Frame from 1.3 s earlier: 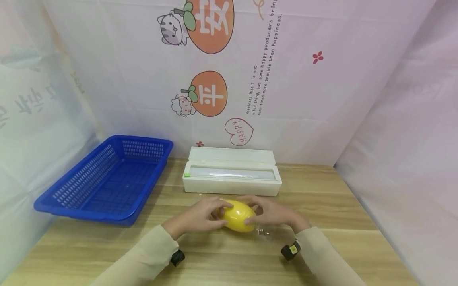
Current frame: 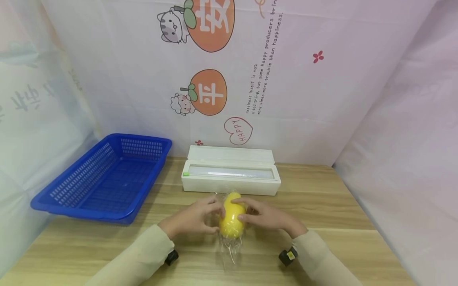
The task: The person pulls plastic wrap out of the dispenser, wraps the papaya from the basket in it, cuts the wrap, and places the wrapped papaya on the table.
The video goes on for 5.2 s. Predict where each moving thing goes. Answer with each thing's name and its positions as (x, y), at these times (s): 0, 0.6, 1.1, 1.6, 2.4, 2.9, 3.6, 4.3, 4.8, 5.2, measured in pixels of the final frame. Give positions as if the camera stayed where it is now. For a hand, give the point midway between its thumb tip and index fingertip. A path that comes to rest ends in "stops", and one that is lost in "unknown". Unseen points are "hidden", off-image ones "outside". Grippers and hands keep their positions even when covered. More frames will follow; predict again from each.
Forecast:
left hand: (225, 225) (229, 237) (234, 232) (235, 224) (235, 228) (237, 226) (235, 220) (236, 217) (231, 220) (235, 223)

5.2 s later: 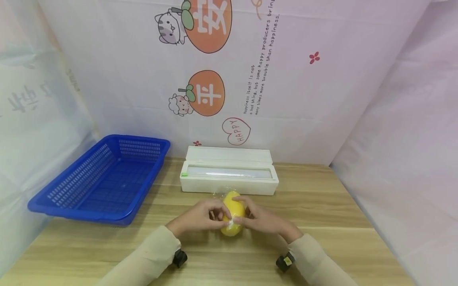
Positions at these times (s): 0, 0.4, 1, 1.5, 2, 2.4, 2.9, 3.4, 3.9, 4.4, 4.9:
left hand: (234, 223) (234, 223) (228, 215) (228, 206) (236, 198) (237, 200) (237, 197) (239, 196) (241, 193) (241, 195) (241, 203)

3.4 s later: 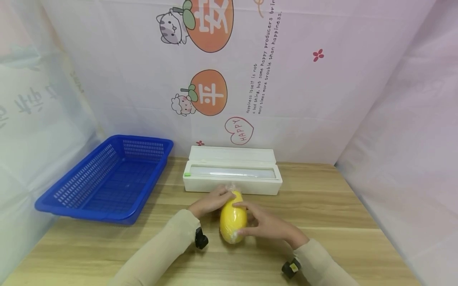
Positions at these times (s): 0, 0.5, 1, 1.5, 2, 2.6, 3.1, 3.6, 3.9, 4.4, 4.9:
left hand: (242, 196) (244, 193) (244, 195) (244, 203) (241, 204) (241, 206) (241, 203) (239, 207) (236, 210) (236, 208) (232, 208)
right hand: (241, 218) (242, 216) (242, 215) (245, 210) (243, 208) (240, 210) (244, 207) (244, 222) (242, 227) (239, 223) (246, 212)

